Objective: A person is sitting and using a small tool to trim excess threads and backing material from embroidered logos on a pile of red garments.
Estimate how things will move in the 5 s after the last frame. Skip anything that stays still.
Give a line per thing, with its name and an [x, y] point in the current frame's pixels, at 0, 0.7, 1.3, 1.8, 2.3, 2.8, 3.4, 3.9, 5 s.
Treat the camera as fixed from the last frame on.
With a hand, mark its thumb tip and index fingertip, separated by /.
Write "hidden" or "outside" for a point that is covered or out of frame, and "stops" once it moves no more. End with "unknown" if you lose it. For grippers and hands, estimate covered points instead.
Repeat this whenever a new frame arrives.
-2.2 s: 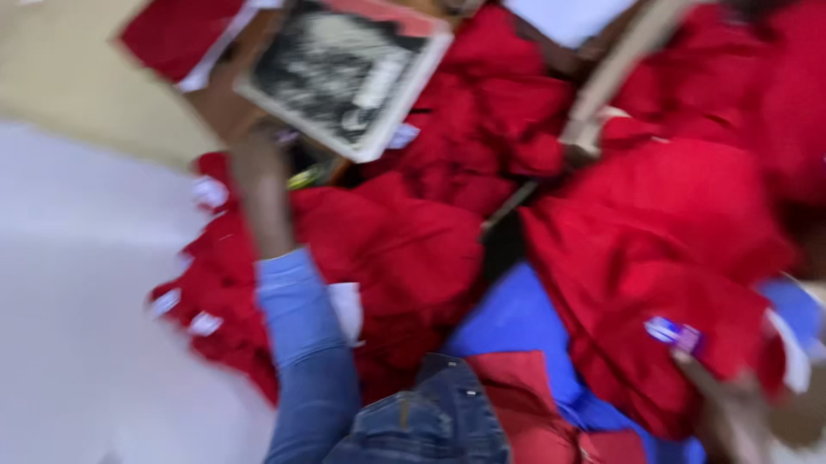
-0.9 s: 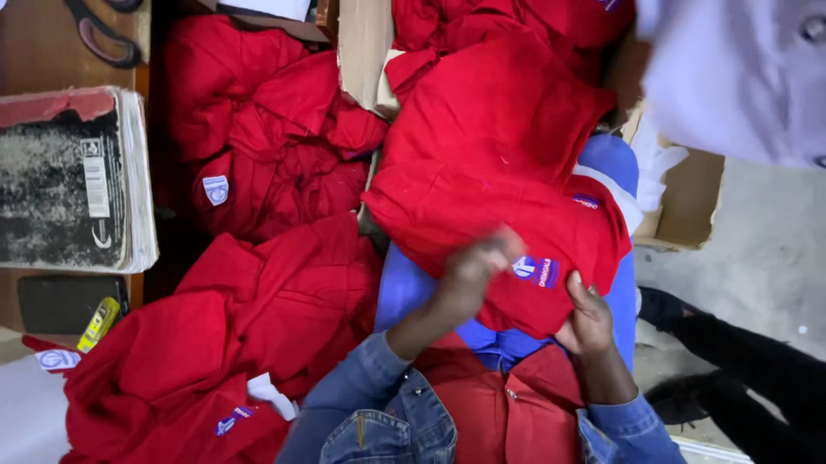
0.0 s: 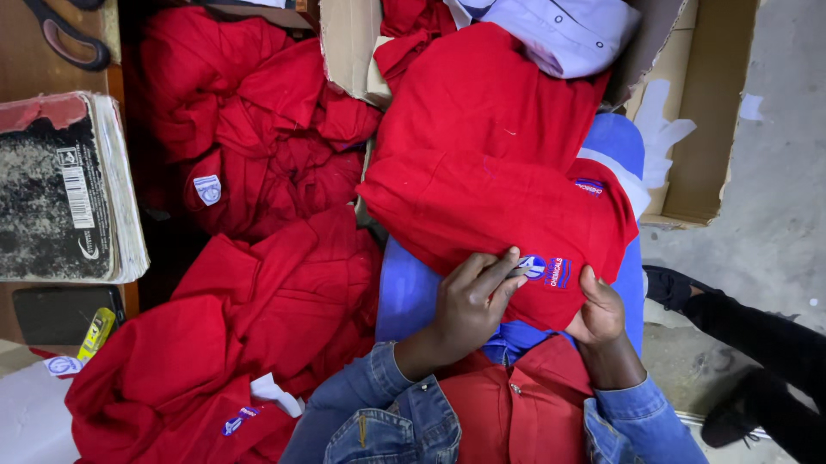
pink thread snips: [506, 273] [508, 271] [529, 217] [581, 214] [571, 210] [585, 218] [574, 212] [556, 254] [515, 261]
lavender buttoned shirt: [561, 28] [561, 28] [561, 28] [561, 28] outside outside [4, 82] outside outside
red polo shirt with logo: [490, 187] [492, 190] [491, 180] [491, 180] [491, 180] [491, 180] [491, 180] [491, 180] [503, 174]
left hand: [524, 278]/[518, 252] [525, 275]/[522, 248] [535, 232]/[549, 185] [558, 78]/[549, 74] [549, 63]/[516, 68] [544, 20]/outside outside [505, 269]/[516, 226] [515, 235]/[491, 229]
right hand: [583, 266]/[557, 249] [580, 271]/[551, 250] [662, 243]/[690, 215] [603, 191]/[564, 183] [591, 190]/[557, 194] [599, 191]/[568, 204] [589, 188]/[560, 198] [594, 237]/[550, 198] [603, 248]/[590, 243]

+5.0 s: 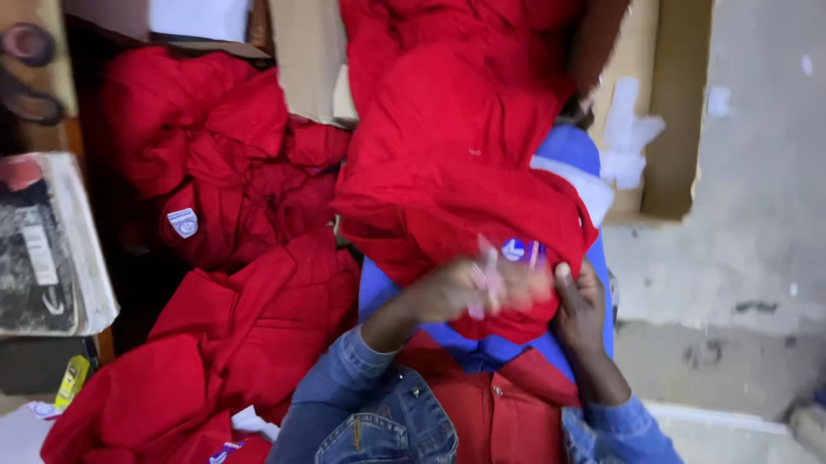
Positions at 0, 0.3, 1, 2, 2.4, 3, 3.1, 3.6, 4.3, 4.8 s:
pink thread snips: [485, 276] [431, 189] [368, 246] [386, 87] [353, 89] [391, 356] [373, 384] [329, 230] [390, 225] [438, 221]
red polo shirt with logo: [465, 193] [461, 190] [455, 234] [414, 162] [414, 162] hidden hidden hidden hidden hidden
red polo shirt with logo: outside outside outside outside outside [413, 261] [423, 286] [431, 286] [418, 290] [418, 287]
left hand: [483, 251]/[460, 246] [417, 195]/[427, 160] [361, 245]/[373, 240] [401, 88]/[408, 83] [360, 76]/[376, 71] [412, 383]/[432, 385] [374, 418]/[407, 413] [359, 235]/[346, 204] [311, 372]/[316, 373] [470, 238]/[430, 189]
right hand: [566, 260]/[554, 255] [556, 264]/[545, 258] [528, 288]/[567, 246] [463, 5]/outside outside [573, 175]/[576, 176] [596, 156]/[607, 148] [471, 386]/[467, 393] [540, 154]/[554, 158] [417, 389]/[427, 384]

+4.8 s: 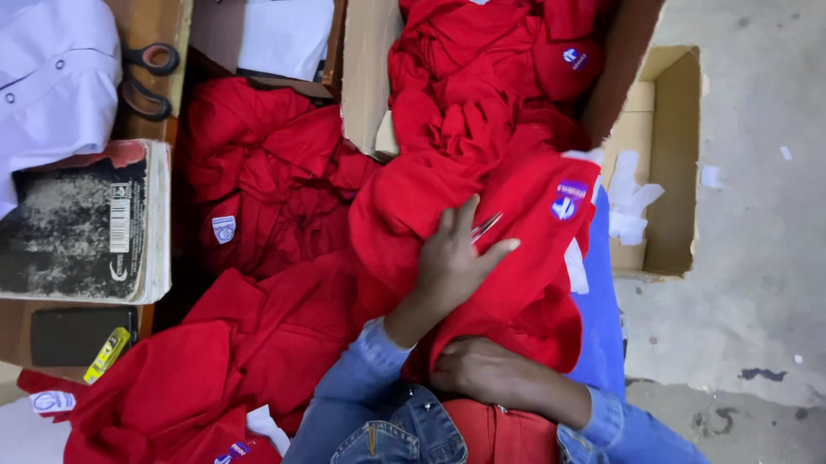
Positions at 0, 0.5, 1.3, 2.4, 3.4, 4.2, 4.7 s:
pink thread snips: [480, 231] [438, 266] [394, 233] [505, 316] [504, 313] [497, 305] [501, 305]
red polo shirt with logo: [484, 251] [484, 269] [469, 269] [471, 250] stops
left hand: [509, 246]/[475, 203] [466, 266]/[470, 254] [392, 232]/[402, 214] [509, 328]/[511, 300] [506, 320]/[516, 299] [499, 312]/[503, 294] [503, 315]/[507, 296]
right hand: [445, 388]/[456, 384] [566, 271]/[576, 244] [547, 297]/[540, 274] [541, 288]/[546, 288] [542, 295]/[548, 290] [541, 300]/[543, 281] [544, 298]/[545, 279]

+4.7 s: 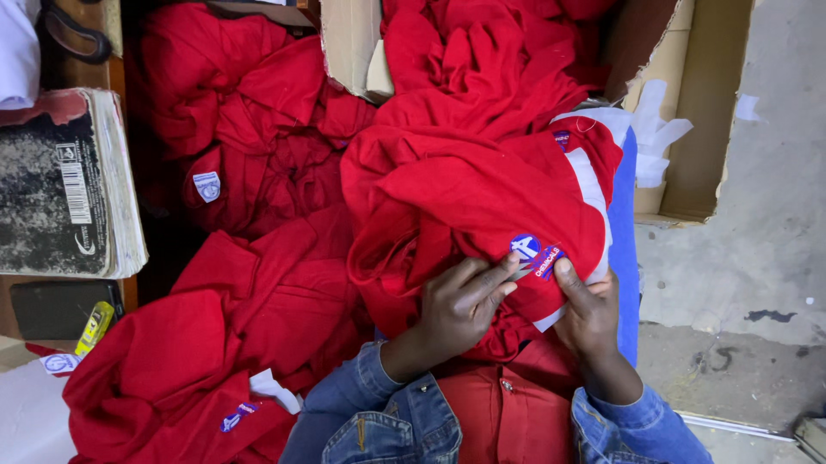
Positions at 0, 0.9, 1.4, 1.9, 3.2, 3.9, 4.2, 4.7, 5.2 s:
pink thread snips: [511, 273] [512, 276] [512, 273] [512, 275] [498, 270] [498, 270] [497, 267] [498, 268] [532, 296]
left hand: [513, 284]/[518, 263] [516, 282]/[524, 269] [515, 285]/[525, 256] [512, 286]/[523, 258] [497, 279]/[505, 256] [493, 277]/[507, 255] [498, 275]/[512, 255] [497, 272]/[511, 258] [535, 304]/[543, 281]
right hand: [559, 262]/[561, 241] [558, 259]/[560, 244] [558, 260]/[562, 243] [557, 260]/[560, 242] [581, 263]/[575, 237] [581, 262]/[576, 235] [586, 271]/[581, 248] [590, 272]/[585, 255] [566, 260]/[579, 258]

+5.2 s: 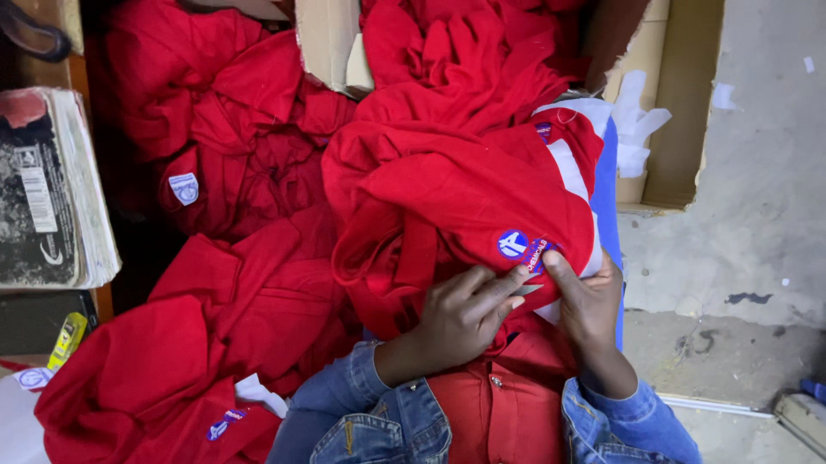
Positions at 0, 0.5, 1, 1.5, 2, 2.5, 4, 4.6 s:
pink thread snips: [516, 289] [522, 288] [521, 290] [517, 293] [503, 376] [513, 269] [529, 285] [527, 281]
left hand: [519, 297]/[526, 272] [521, 298]/[528, 273] [524, 295]/[533, 279] [516, 294]/[527, 280] [516, 380]/[544, 393] [532, 288]/[526, 240] [538, 286]/[542, 266] [531, 281]/[534, 261]
right hand: [549, 250]/[562, 248] [551, 248]/[570, 255] [545, 250]/[562, 258] [550, 249]/[566, 262] [582, 259]/[559, 248] [548, 246]/[558, 222] [567, 249]/[584, 250] [564, 250]/[584, 250]

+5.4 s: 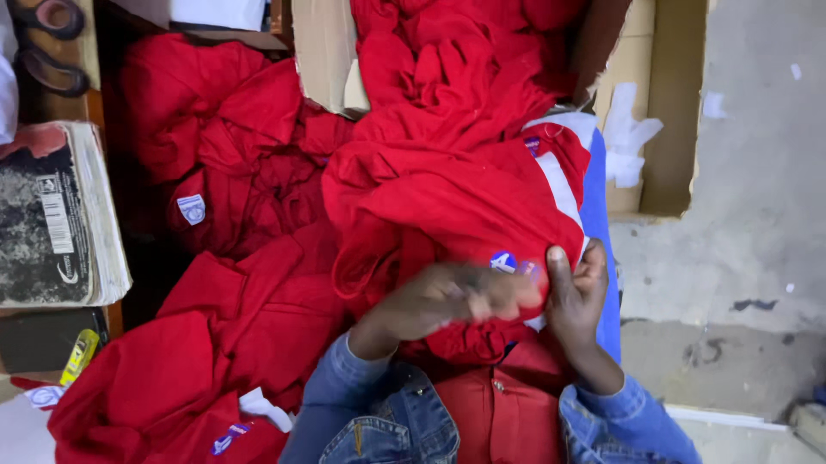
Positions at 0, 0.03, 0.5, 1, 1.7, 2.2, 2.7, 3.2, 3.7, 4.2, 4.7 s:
pink thread snips: [471, 294] [479, 301] [480, 193] [442, 169] [386, 195] [456, 274] [467, 265] [498, 248] [500, 251] stops
red polo shirt with logo: [452, 222] [451, 220] [442, 231] [380, 244] stops
red polo shirt with logo: hidden hidden outside outside [517, 26] [452, 189] [465, 193] [483, 152] [488, 156] [481, 156] [481, 157]
left hand: [492, 283]/[501, 263] [493, 282]/[506, 272] [482, 191]/[494, 184] [450, 161]/[467, 170] [382, 174]/[401, 171] [480, 283]/[476, 251] [485, 274]/[471, 225] [495, 264]/[503, 235] [497, 264]/[500, 240] stops
right hand: [570, 256]/[578, 254] [569, 257]/[578, 255] [536, 199]/[556, 225] [540, 10]/[549, 34] [514, 83]/[525, 62] [505, 280]/[499, 273] [495, 287]/[502, 252] [540, 214]/[531, 210] [537, 221]/[532, 223] [535, 222]/[531, 225] [535, 238]/[534, 234]

